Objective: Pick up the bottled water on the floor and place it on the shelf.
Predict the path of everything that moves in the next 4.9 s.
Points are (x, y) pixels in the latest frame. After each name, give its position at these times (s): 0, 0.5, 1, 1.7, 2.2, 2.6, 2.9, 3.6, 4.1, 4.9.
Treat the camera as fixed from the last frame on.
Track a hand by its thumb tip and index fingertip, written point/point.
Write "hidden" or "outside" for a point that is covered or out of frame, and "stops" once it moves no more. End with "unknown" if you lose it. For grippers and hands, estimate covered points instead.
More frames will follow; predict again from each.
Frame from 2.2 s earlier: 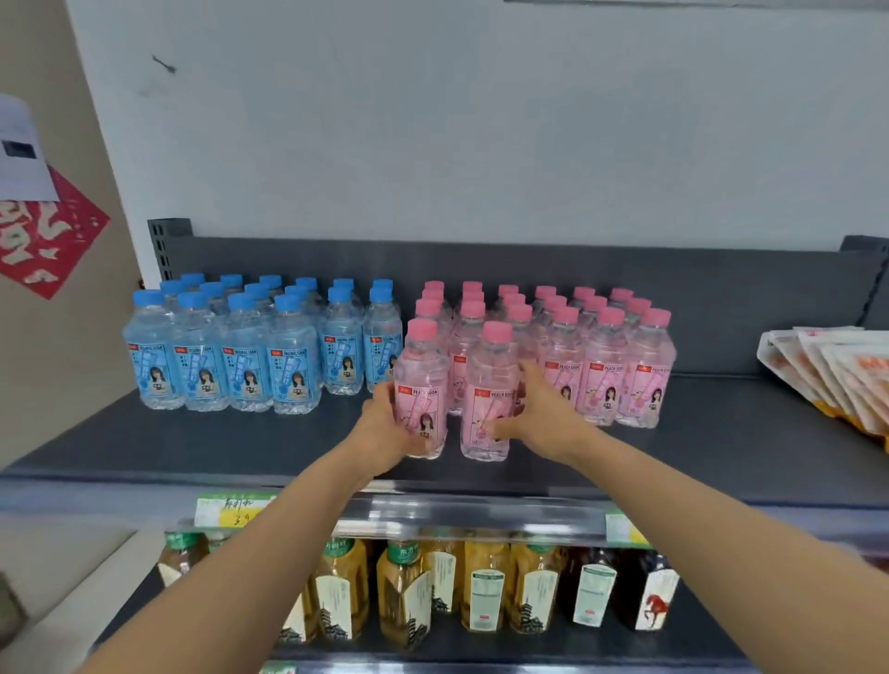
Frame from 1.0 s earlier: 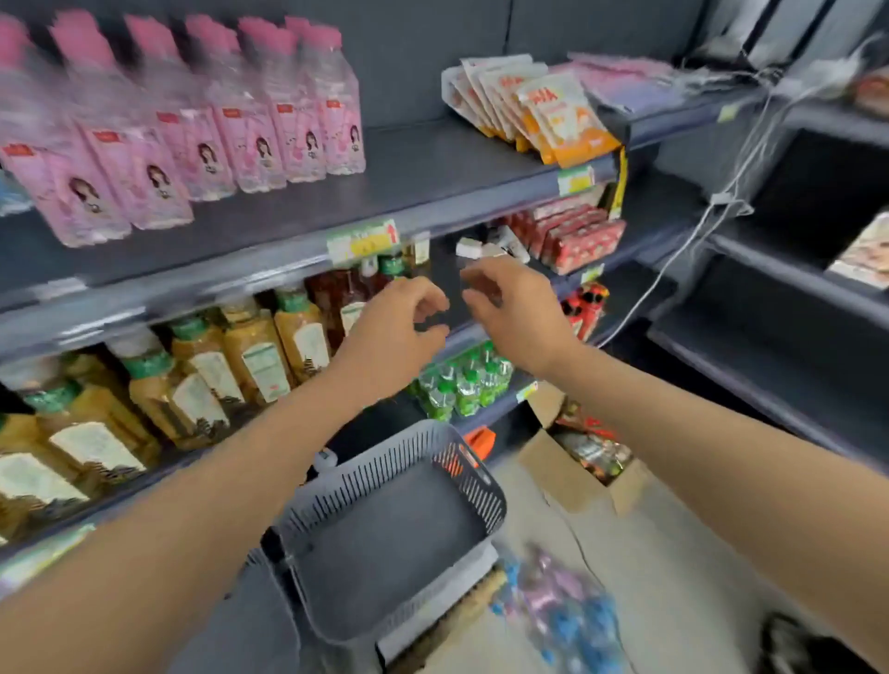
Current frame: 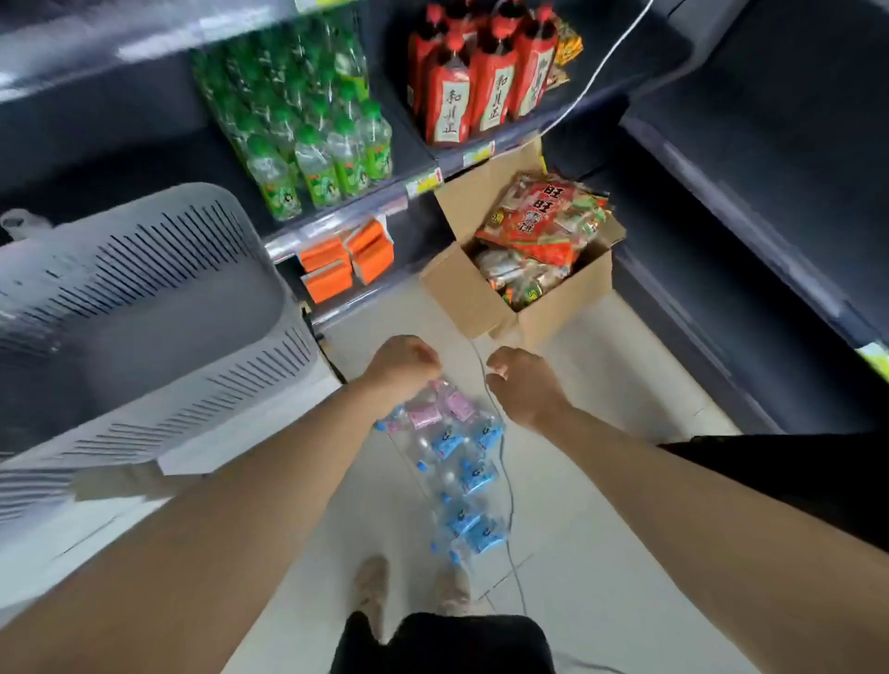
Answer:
pink-label water bottle: (421, 416) (421, 416) (423, 420) (428, 415) (435, 383) (332, 148) hidden hidden hidden hidden
pink-label water bottle: (456, 402) (456, 402) (452, 402) (464, 393) (481, 342) (517, 26) hidden hidden hidden hidden
left hand: (431, 374)/(440, 372) (414, 422)/(418, 421) (403, 432)/(395, 422) (413, 412)/(409, 409) (430, 363)/(429, 360) outside unknown
right hand: (494, 371)/(490, 362) (467, 409)/(468, 402) (459, 416)/(464, 402) (461, 404)/(474, 397) (475, 357)/(474, 348) (521, 49)/(473, 56) unknown

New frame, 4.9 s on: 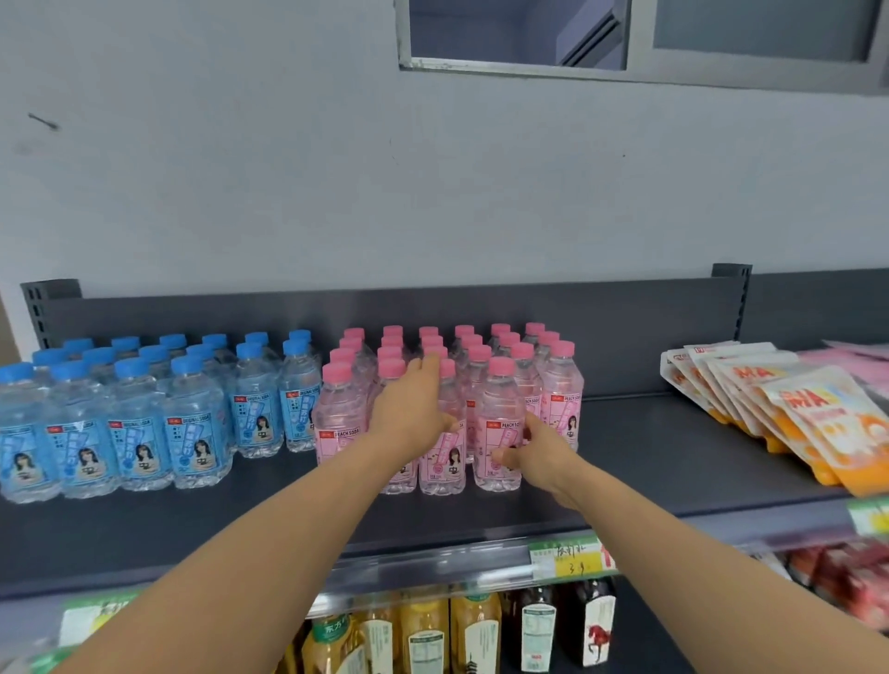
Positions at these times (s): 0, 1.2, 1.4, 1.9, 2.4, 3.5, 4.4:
left hand: (459, 422)/(435, 358) outside outside outside outside outside outside
right hand: (491, 458)/(498, 427) outside outside unknown

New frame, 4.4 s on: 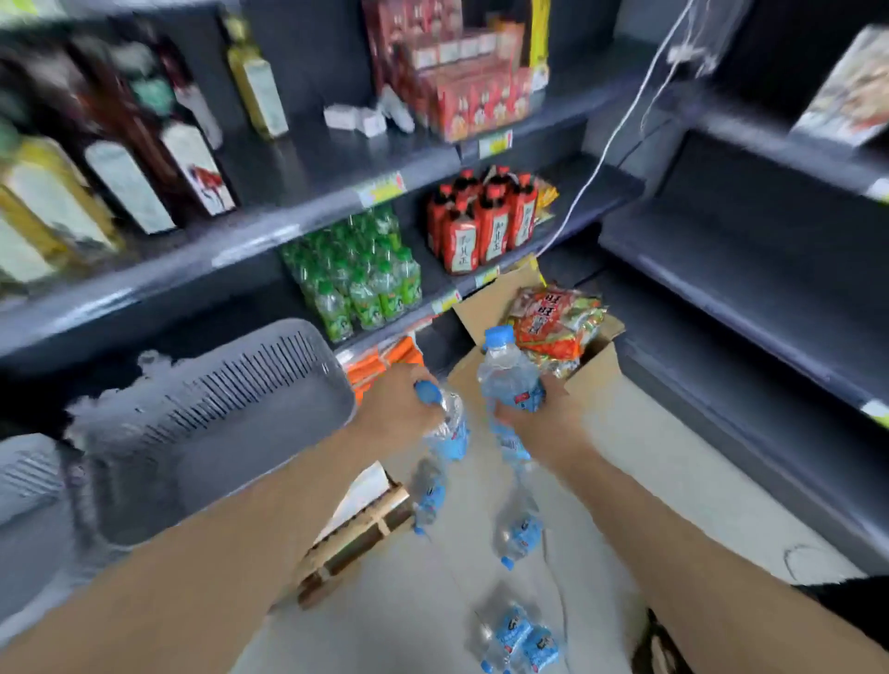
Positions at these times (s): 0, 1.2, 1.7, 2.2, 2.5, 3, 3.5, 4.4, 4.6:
blue-label water bottle: (446, 424) hidden hidden hidden hidden outside outside hidden hidden
blue-label water bottle: (511, 392) outside hidden outside outside outside outside outside outside

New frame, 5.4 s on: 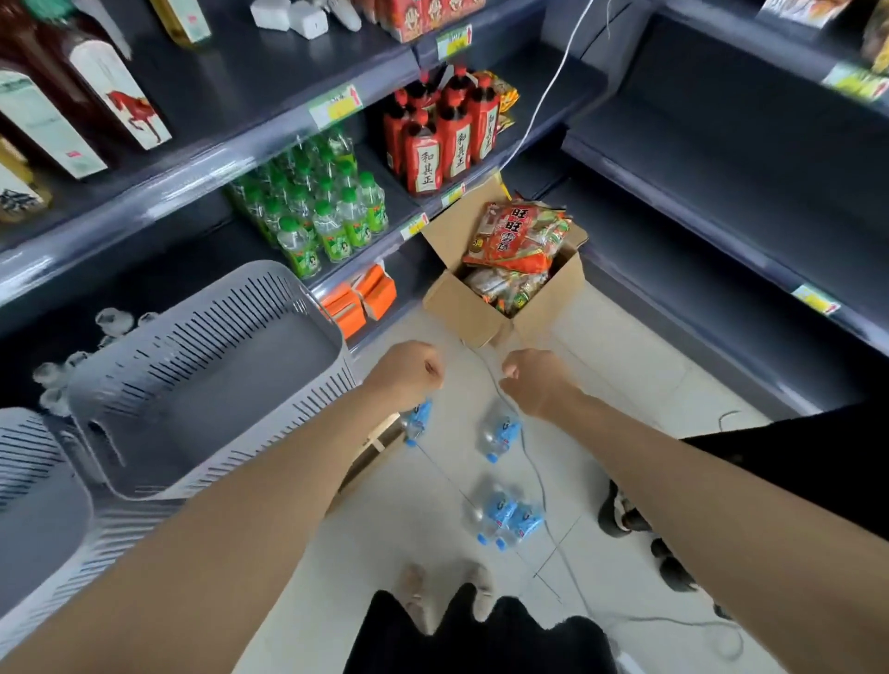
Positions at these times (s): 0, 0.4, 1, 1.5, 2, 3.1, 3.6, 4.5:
blue-label water bottle: (415, 420) (415, 420) (415, 420) (419, 415) (434, 430) (310, 269) hidden hidden
blue-label water bottle: (501, 435) (501, 435) (501, 435) (500, 433) (492, 432) (468, 246) hidden hidden
left hand: (433, 376)/(440, 376) (437, 430)/(439, 434) (419, 445)/(412, 438) (418, 440)/(402, 431) (431, 424)/(417, 423) (309, 172)/(274, 170) unknown
right hand: (507, 375)/(502, 368) (497, 428)/(499, 423) (486, 452)/(491, 439) (481, 456)/(485, 449) (493, 435)/(490, 439) (454, 165)/(455, 144) unknown

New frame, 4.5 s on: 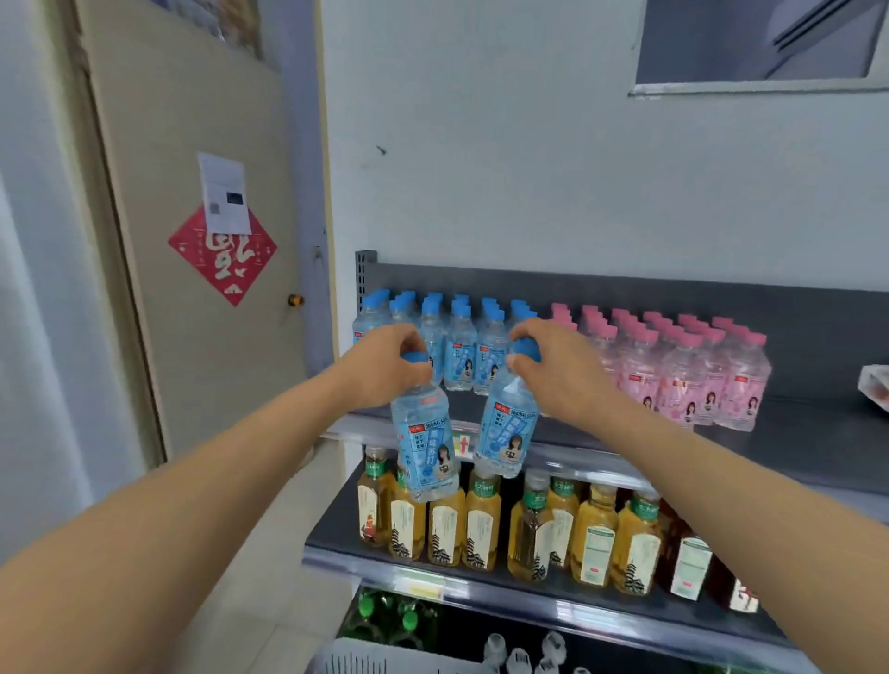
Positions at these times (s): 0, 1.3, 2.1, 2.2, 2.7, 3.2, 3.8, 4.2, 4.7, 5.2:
blue-label water bottle: (424, 432) (348, 354) (355, 341) stops
blue-label water bottle: (508, 416) (390, 355) stops
left hand: (430, 364)/(426, 355) (355, 350)/(343, 326) (356, 338)/(345, 324) (389, 348)/(383, 334) outside unknown
right hand: (510, 348)/(509, 328) (382, 372)/(404, 338) (407, 369)/(411, 361) (427, 374)/(432, 367) outside unknown

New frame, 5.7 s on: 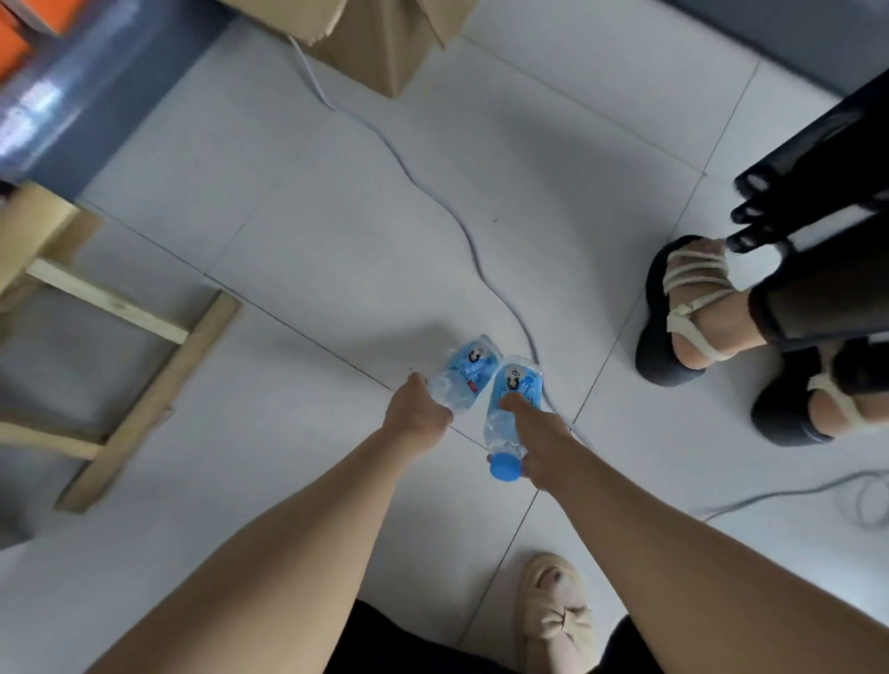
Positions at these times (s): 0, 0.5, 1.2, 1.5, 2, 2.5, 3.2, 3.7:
blue-label water bottle: (465, 375) (197, 75) hidden hidden hidden hidden hidden hidden
blue-label water bottle: (511, 411) outside hidden hidden hidden hidden hidden hidden
right hand: (496, 402)/(506, 415) outside/(465, 78) unknown

